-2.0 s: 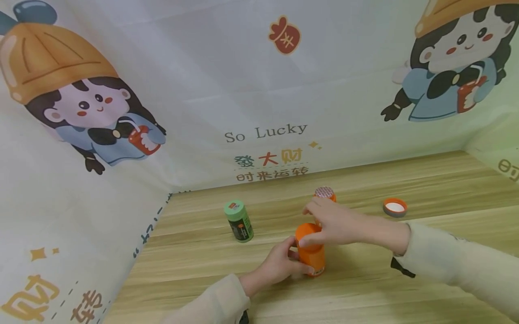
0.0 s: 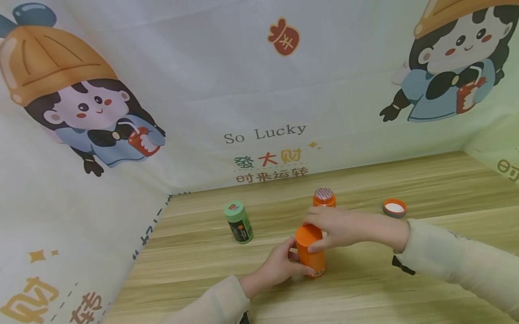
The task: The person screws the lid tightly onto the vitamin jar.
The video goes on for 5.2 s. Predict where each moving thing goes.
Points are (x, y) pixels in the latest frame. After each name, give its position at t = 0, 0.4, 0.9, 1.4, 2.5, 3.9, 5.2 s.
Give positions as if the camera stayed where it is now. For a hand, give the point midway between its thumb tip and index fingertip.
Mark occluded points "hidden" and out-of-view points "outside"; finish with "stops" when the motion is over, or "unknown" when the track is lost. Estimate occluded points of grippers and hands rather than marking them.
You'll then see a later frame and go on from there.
orange vitamin jar: (312, 258) (312, 259) (312, 259) (303, 246) (290, 215) stops
orange lid: (308, 236) (309, 236) (309, 236) (300, 226) (287, 197) stops
left hand: (302, 249) (302, 248) (302, 249) (294, 237) (282, 211) (311, 191) (316, 212)
right hand: (297, 234) (296, 233) (297, 232) (322, 212) (371, 203) (371, 204) (376, 205)

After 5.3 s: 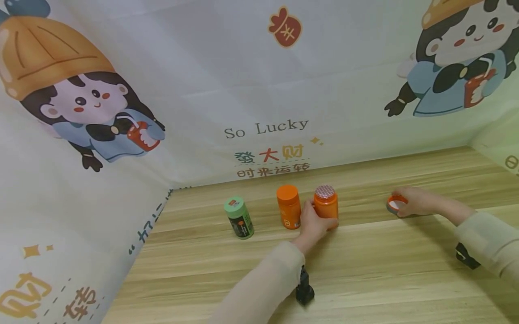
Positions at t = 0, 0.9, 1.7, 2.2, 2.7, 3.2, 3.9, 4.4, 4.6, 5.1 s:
orange vitamin jar with foil seal: (327, 207) (321, 245) (309, 251) stops
gray lid with orange and white inside: (397, 204) (397, 204) (396, 204) (361, 207) (333, 225) (326, 224) (309, 228) (305, 233) stops
left hand: (317, 208) (313, 237) (303, 244) stops
right hand: (379, 201) (379, 201) (377, 201) (344, 204) (319, 220) (311, 219) (296, 225) (294, 230) stops

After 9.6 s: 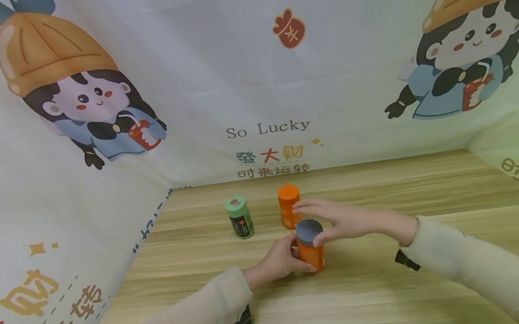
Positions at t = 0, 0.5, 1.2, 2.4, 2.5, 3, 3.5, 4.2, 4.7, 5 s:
right hand: (293, 222) (301, 226) (297, 228) (295, 226) (296, 226) (302, 230) (299, 230) (299, 231) (298, 225) (299, 230)

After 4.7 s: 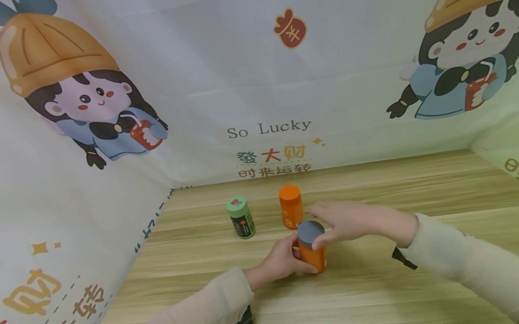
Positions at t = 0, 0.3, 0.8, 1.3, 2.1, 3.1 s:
orange vitamin jar with foil seal: (313, 255) (314, 255) (314, 255) (314, 255) (314, 255) (329, 238)
gray lid with orange and white inside: (311, 233) (311, 235) (311, 234) (310, 234) (310, 233) (329, 215)
right hand: (299, 225) (300, 230) (301, 231) (298, 231) (295, 231) (310, 215)

